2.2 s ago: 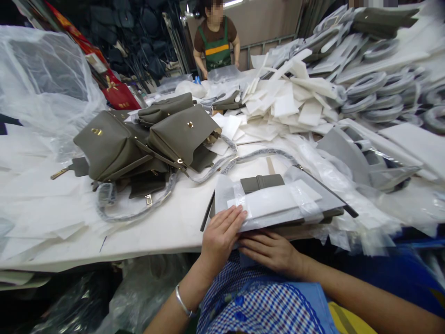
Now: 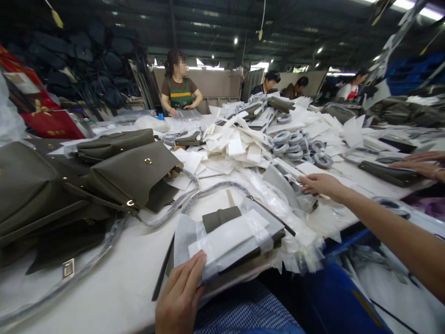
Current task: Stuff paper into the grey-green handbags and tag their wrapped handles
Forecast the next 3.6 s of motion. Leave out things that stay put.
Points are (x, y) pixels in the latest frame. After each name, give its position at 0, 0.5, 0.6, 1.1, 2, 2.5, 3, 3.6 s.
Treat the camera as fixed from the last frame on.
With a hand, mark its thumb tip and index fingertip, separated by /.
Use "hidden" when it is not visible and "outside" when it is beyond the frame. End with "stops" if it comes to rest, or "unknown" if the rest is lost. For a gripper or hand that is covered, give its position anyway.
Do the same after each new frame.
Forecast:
left hand: (197, 276)/(205, 256) (197, 277)/(204, 258) (196, 276)/(204, 257) (195, 274)/(206, 255) (198, 273)/(205, 254) (199, 274)/(204, 262) (198, 276)/(205, 264) (195, 283)/(209, 266)
right hand: (299, 176)/(302, 184) (310, 170)/(312, 179) (321, 175)/(318, 186) (325, 208)/(321, 211) (208, 249)/(211, 250) (204, 249)/(204, 243) (194, 217)/(197, 210) (197, 215)/(196, 216)

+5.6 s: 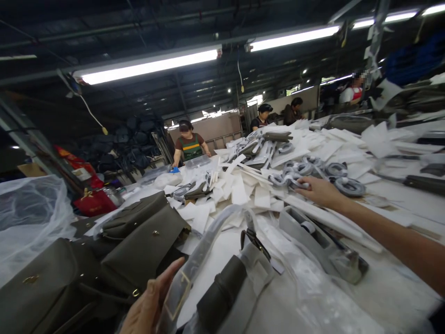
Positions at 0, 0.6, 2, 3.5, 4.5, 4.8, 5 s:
grey-green handbag wrapped in white paper: (222, 289) outside (189, 294) outside outside outside outside
coiled strap in plastic wrap: (298, 182) (226, 267) (165, 241) (183, 275) (180, 273) (176, 281) (177, 280)
small white paper strip: hidden hidden (341, 290) (189, 271) (181, 284) (185, 298) (176, 297)
left hand: (152, 271)/(181, 258) (204, 268)/(208, 257) (147, 243)/(141, 226) (176, 274)/(184, 249) (171, 275)/(151, 232) (170, 280)/(175, 261) (175, 283)/(176, 262)
right hand: (295, 188)/(297, 187) (219, 297)/(222, 287) (327, 283)/(319, 277) (176, 283)/(178, 283) (178, 277)/(171, 274) (186, 292)/(176, 276) (178, 289)/(171, 276)

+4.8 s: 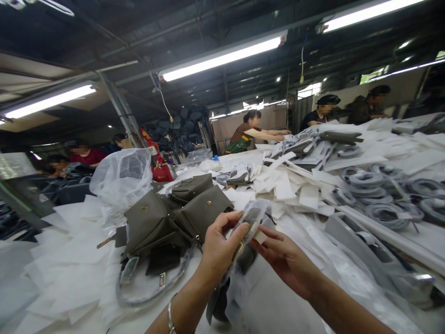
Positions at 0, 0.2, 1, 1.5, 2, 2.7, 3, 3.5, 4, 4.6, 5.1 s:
grey-green handbag wrapped in white paper: (238, 276) (239, 276) (248, 273) (248, 279) (246, 274) (243, 258) (243, 259) (242, 257) (248, 266) stops
coiled strap in plastic wrap: (250, 227) (251, 227) (254, 222) (256, 222) (252, 219) (240, 225) (238, 223) (239, 222) (249, 218) (249, 220) (253, 227)
small white paper strip: (259, 238) (253, 235) (247, 226) (252, 229) (249, 226) (241, 227) (238, 227) (239, 227) (250, 227) (253, 230) (252, 230)
left hand: (247, 226)/(245, 218) (250, 228)/(247, 218) (246, 229)/(249, 226) (250, 240)/(258, 228) (248, 234)/(246, 219) (250, 231)/(238, 221) (247, 229)/(237, 220) (248, 227)/(238, 219) (251, 232)/(246, 224) (253, 236)/(249, 226) (255, 232)/(253, 228)
right hand: (261, 234)/(250, 225) (256, 230)/(246, 224) (254, 227)/(255, 238) (256, 230)/(255, 239) (256, 229)/(250, 228) (403, 254)/(407, 263) (432, 253)/(409, 258) (444, 304)/outside (289, 251)/(285, 252) (258, 233)/(262, 241) (263, 230)/(267, 231)

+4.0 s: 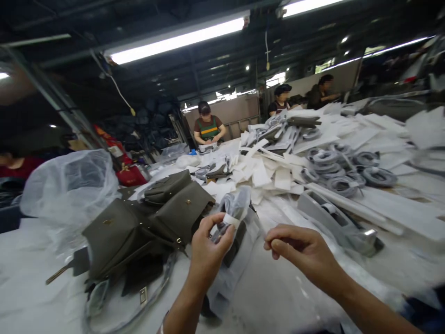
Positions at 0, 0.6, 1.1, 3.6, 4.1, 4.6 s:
grey-green handbag wrapped in white paper: (233, 258) (233, 262) (231, 261) (222, 244) stops
coiled strap in plastic wrap: (229, 212) (229, 214) (234, 220) (238, 220) stops
brown and white hang tag with string: hidden hidden hidden (409, 192) (393, 187) (409, 180)
right hand: (268, 242)/(264, 243) (237, 227)/(243, 234) (242, 223)/(248, 222) (400, 185)/(403, 184) (391, 177)/(395, 174) (383, 150)/(379, 156)

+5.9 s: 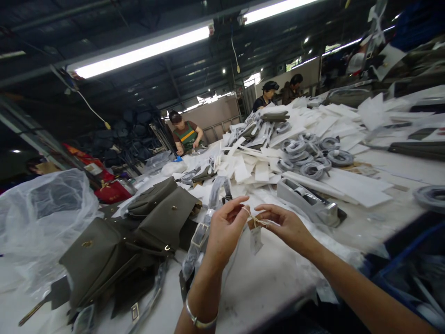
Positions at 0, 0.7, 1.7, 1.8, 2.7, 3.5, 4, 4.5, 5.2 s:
brown and white hang tag with string: (254, 234) (255, 238) (261, 227) (260, 230) (265, 231) (268, 229) (263, 231) (252, 244) (239, 247)
left hand: (249, 208)/(250, 199) (257, 202)/(254, 193) (260, 199)/(257, 190) (260, 199)/(257, 190) (255, 199)/(258, 193) (250, 198)/(252, 193) (252, 199)/(255, 195) (239, 203)/(243, 198) (217, 214)/(218, 204)
right hand: (258, 222)/(255, 210) (272, 220)/(264, 213) (264, 236)/(261, 215) (264, 235)/(262, 216) (276, 222)/(260, 226) (286, 232)/(277, 221) (270, 229)/(260, 216) (256, 241)/(252, 247) (255, 242)/(258, 248)

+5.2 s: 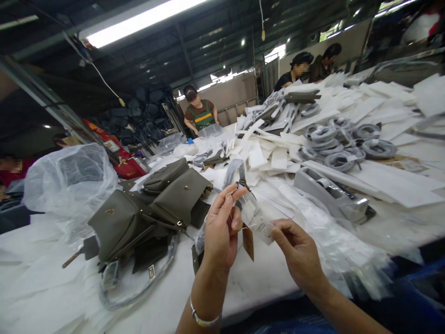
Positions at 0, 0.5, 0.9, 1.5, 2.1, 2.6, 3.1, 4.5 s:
grey-green handbag wrapped in white paper: (212, 227) (212, 227) (212, 227) (212, 227) (212, 227) (216, 232) (216, 231) (205, 236)
brown and white hang tag with string: (254, 232) (250, 232) (252, 228) (255, 256) (230, 243) (218, 231) (218, 237) (194, 258)
left hand: (235, 196)/(235, 186) (228, 197)/(231, 187) (232, 198)/(236, 188) (216, 219)/(215, 203) (190, 225)/(194, 218) (209, 228)/(206, 236) (182, 226)/(188, 229) (199, 241)/(187, 217)
right hand: (272, 229)/(273, 235) (271, 243)/(258, 236) (279, 241)/(264, 223) (254, 247)/(245, 242) (223, 236)/(222, 240) (213, 223)/(219, 230) (222, 239)/(218, 239) (193, 238)/(181, 218)

